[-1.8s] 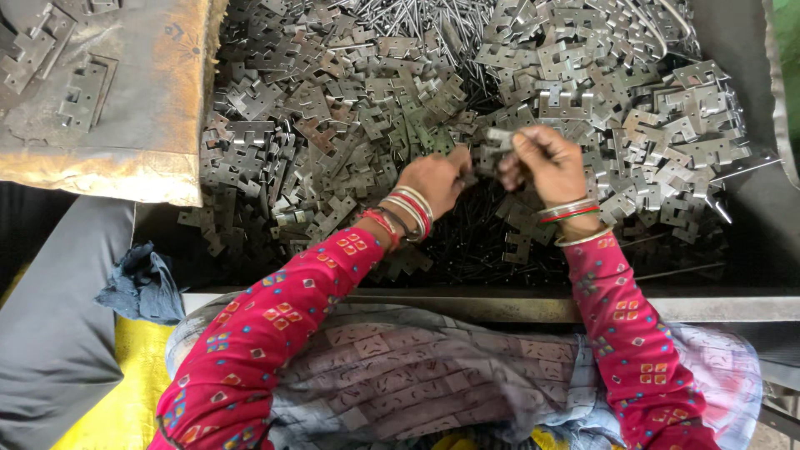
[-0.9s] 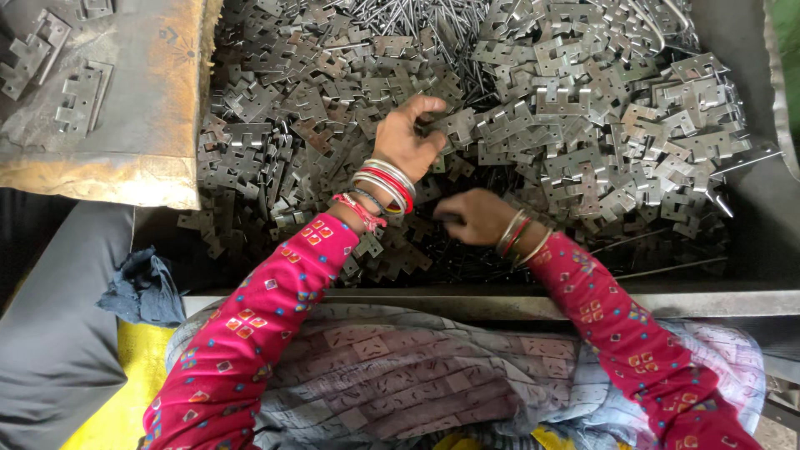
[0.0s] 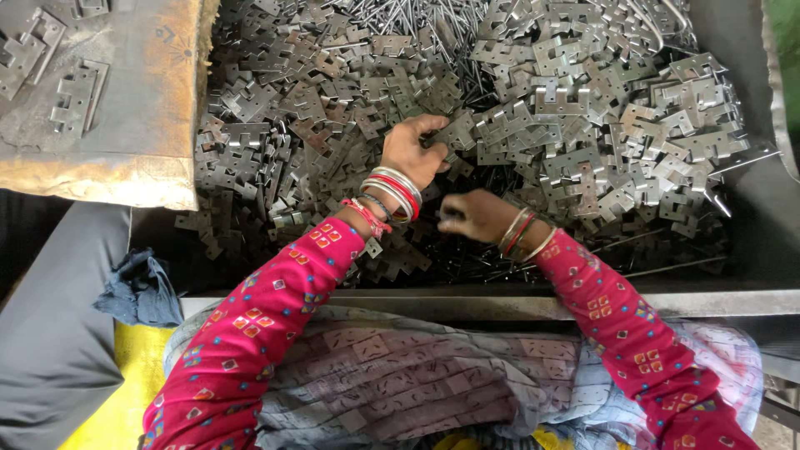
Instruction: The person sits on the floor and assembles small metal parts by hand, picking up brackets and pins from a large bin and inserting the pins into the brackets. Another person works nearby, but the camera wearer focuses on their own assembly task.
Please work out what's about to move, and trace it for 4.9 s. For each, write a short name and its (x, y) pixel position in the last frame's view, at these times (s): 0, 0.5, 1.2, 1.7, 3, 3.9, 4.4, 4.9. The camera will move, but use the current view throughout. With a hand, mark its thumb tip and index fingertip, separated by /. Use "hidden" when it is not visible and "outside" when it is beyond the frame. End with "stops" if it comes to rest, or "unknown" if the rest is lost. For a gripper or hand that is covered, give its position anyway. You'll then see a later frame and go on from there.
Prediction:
steel hinge leaf: hidden (530, 156) (487, 148) (484, 148) hidden hidden hidden hidden
steel hinge leaf: (454, 134) (452, 127) (472, 151) (472, 153) hidden hidden hidden hidden
steel hinge leaf: hidden hidden hidden hidden (507, 139) (480, 195) (524, 169) (576, 139)
left hand: (439, 146)/(447, 122) (443, 137)/(444, 122) (465, 175)/(465, 143) (469, 166)/(471, 149) unknown
right hand: (443, 230)/(447, 218) (524, 123)/(512, 133) (531, 133)/(486, 136) (505, 206)/(517, 188) (535, 144)/(539, 121) (469, 202)/(474, 190) (477, 209)/(488, 195) (560, 120)/(548, 134)

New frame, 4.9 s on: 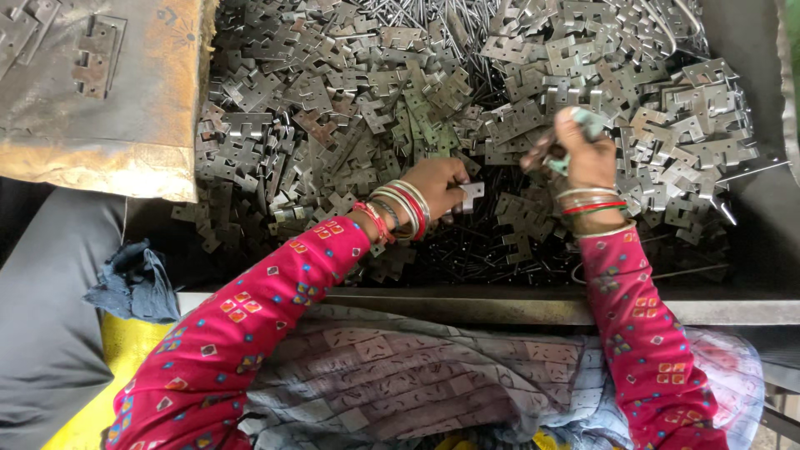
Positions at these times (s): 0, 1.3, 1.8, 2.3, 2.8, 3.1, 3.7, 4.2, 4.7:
steel hinge leaf: (576, 135) (496, 174) (535, 142) (568, 146) (548, 159) (517, 161) (546, 159) (497, 160) (455, 119)
steel hinge leaf: (470, 195) (467, 158) (467, 162) (467, 166) (467, 170) (472, 175) (466, 169) (489, 165) (446, 118)
left hand: (466, 192)/(463, 181) (457, 167)/(459, 152) (459, 209)/(469, 200) (466, 234)/(476, 223) (474, 183)/(471, 175) (479, 186)/(472, 180) (469, 163)/(465, 156) (495, 183)/(485, 158) (429, 128)/(435, 102)
right hand: (561, 116)/(549, 129) (484, 196)/(475, 168) (548, 131)/(561, 118) (602, 105)/(580, 116) (541, 126)/(529, 141) (494, 167)/(496, 169) (536, 131)/(530, 135) (512, 150)/(485, 145) (484, 212)/(503, 199)

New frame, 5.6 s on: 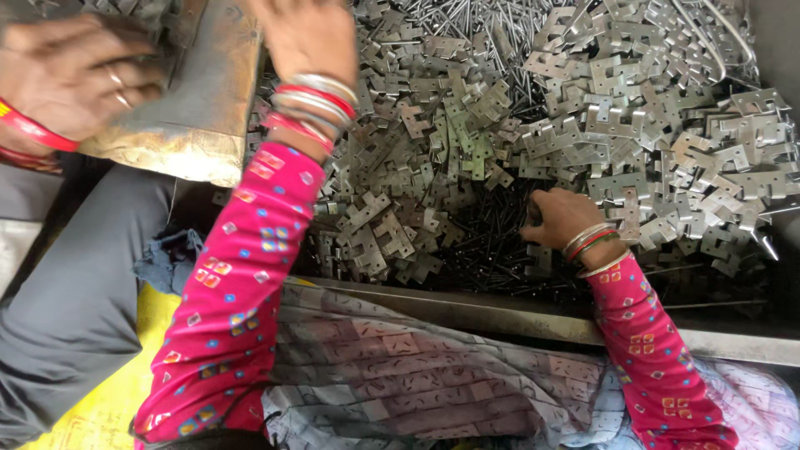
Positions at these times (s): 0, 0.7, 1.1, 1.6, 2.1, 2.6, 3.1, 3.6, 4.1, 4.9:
steel hinge leaf: hidden (574, 187) (604, 179) (576, 181) (552, 183) (574, 170) (544, 168) (291, 87) (81, 19) (166, 53)
steel hinge leaf: hidden hidden hidden (508, 175) (506, 141) (534, 164) (531, 171) (277, 87) (64, 17) (150, 52)
steel hinge pin: hidden hidden hidden hidden (499, 214) hidden hidden hidden hidden (137, 79)
left hand: (348, 27)/(340, 17) (468, 205)/(465, 200) (473, 201)/(468, 200) (506, 151)/(503, 158) (489, 144)/(483, 131) (515, 174)/(510, 159) (505, 188)/(505, 169) (404, 80)/(407, 47) (145, 45)/(114, 35) (455, 205)/(455, 200)
right hand: (524, 230)/(541, 207) (579, 166)/(575, 152) (632, 133)/(566, 152) (492, 259)/(487, 237) (515, 186)/(509, 185) (551, 169)/(538, 156) (554, 154)/(527, 152) (516, 233)/(533, 200) (521, 224)/(536, 214) (559, 173)/(564, 164)

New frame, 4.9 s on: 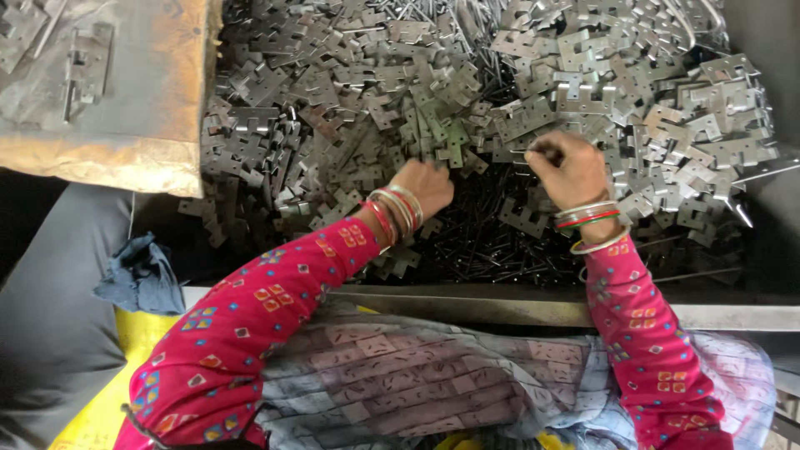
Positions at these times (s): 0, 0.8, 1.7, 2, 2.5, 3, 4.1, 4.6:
steel hinge leaf: hidden (596, 139) (477, 202) (561, 139) (552, 152) (504, 153) (47, 27) (47, 80)
steel hinge leaf: hidden hidden (472, 134) (478, 134) (479, 115) (494, 155) (28, 29) (28, 77)
steel hinge pin: hidden hidden hidden (500, 168) (531, 164) hidden hidden hidden
left hand: (432, 194)/(432, 190) (455, 198)/(459, 189) (475, 128)/(466, 118) (469, 138)/(464, 132) (473, 108)/(471, 105) (491, 173)/(488, 150) (33, 64)/(24, 59) (262, 16)/(240, 30)
right hand: (531, 155)/(536, 145) (593, 116)/(588, 100) (463, 218)/(469, 208) (534, 139)/(529, 142) (537, 141)/(524, 131) (538, 139)/(499, 134) (504, 195)/(516, 187) (545, 149)/(541, 131)

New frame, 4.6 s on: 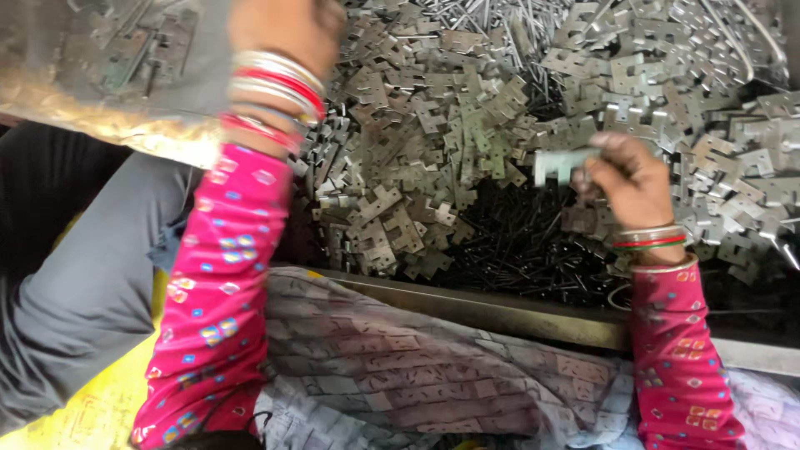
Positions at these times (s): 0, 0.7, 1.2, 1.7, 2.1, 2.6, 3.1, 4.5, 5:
steel hinge leaf: (565, 166) (546, 199) (579, 180) (620, 155) (554, 166) (532, 130) hidden (170, 25) (170, 25)
steel hinge leaf: hidden hidden (514, 145) (514, 131) (541, 162) (516, 125) hidden (156, 21) (156, 21)
steel hinge leaf: hidden hidden hidden hidden hidden hidden hidden (566, 171) (550, 183)
steel hinge pin: hidden hidden hidden (557, 182) hidden hidden hidden (176, 28) (176, 28)
left hand: (331, 11)/(309, 23) (480, 183)/(474, 178) (513, 143)/(513, 141) (501, 131)/(507, 110) (540, 183)/(526, 152) (518, 126)/(528, 104) outside/(223, 3) (471, 195)/(472, 186) (471, 192)/(469, 189)
right hand: (594, 163)/(592, 145) (527, 209)/(522, 196) (487, 270)/(484, 250) (590, 146)/(584, 154) (576, 154)/(534, 157) (563, 155)/(566, 136) (546, 170)/(559, 135) (554, 171)/(545, 166) (503, 242)/(495, 220)

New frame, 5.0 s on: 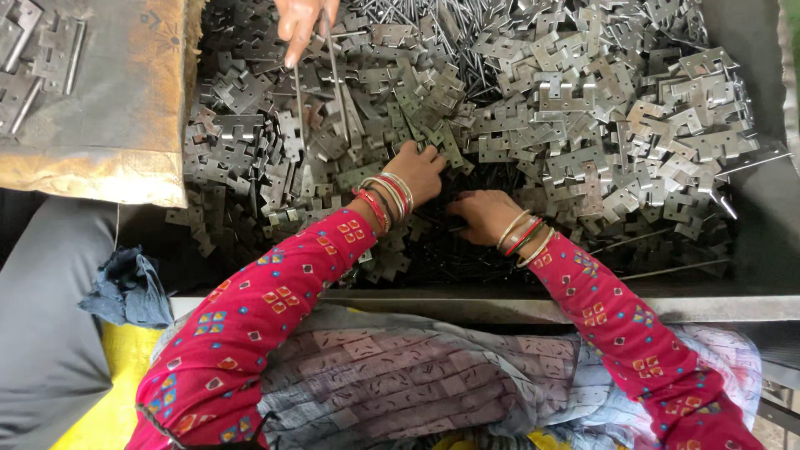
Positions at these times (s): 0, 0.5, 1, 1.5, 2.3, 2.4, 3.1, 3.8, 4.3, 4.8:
steel hinge leaf: (493, 171) (482, 184) (472, 195) (530, 149) (526, 149) (525, 149) (535, 141) (487, 150) (433, 107) hidden
steel hinge leaf: hidden hidden hidden hidden hidden hidden (463, 158) (473, 153) (419, 104) hidden
steel hinge pin: hidden hidden (448, 190) (515, 147) (512, 145) (510, 145) (524, 138) hidden hidden hidden
left hand: (423, 189)/(421, 186) (427, 188)/(427, 184) (431, 193)/(434, 190) (444, 186)/(448, 169) (465, 214)/(462, 203) (469, 206)/(465, 195) (459, 167)/(453, 146) (472, 167)/(468, 151) (410, 96)/(416, 84) (202, 30)/(202, 28)
right hand: (461, 233)/(451, 213) (459, 238)/(453, 216) (466, 213)/(462, 193) (520, 129)/(505, 135) (511, 143)/(501, 139) (509, 143)/(499, 140) (527, 134)/(514, 125) (511, 136)/(470, 136) (477, 162)/(477, 140) (457, 181)/(459, 154)

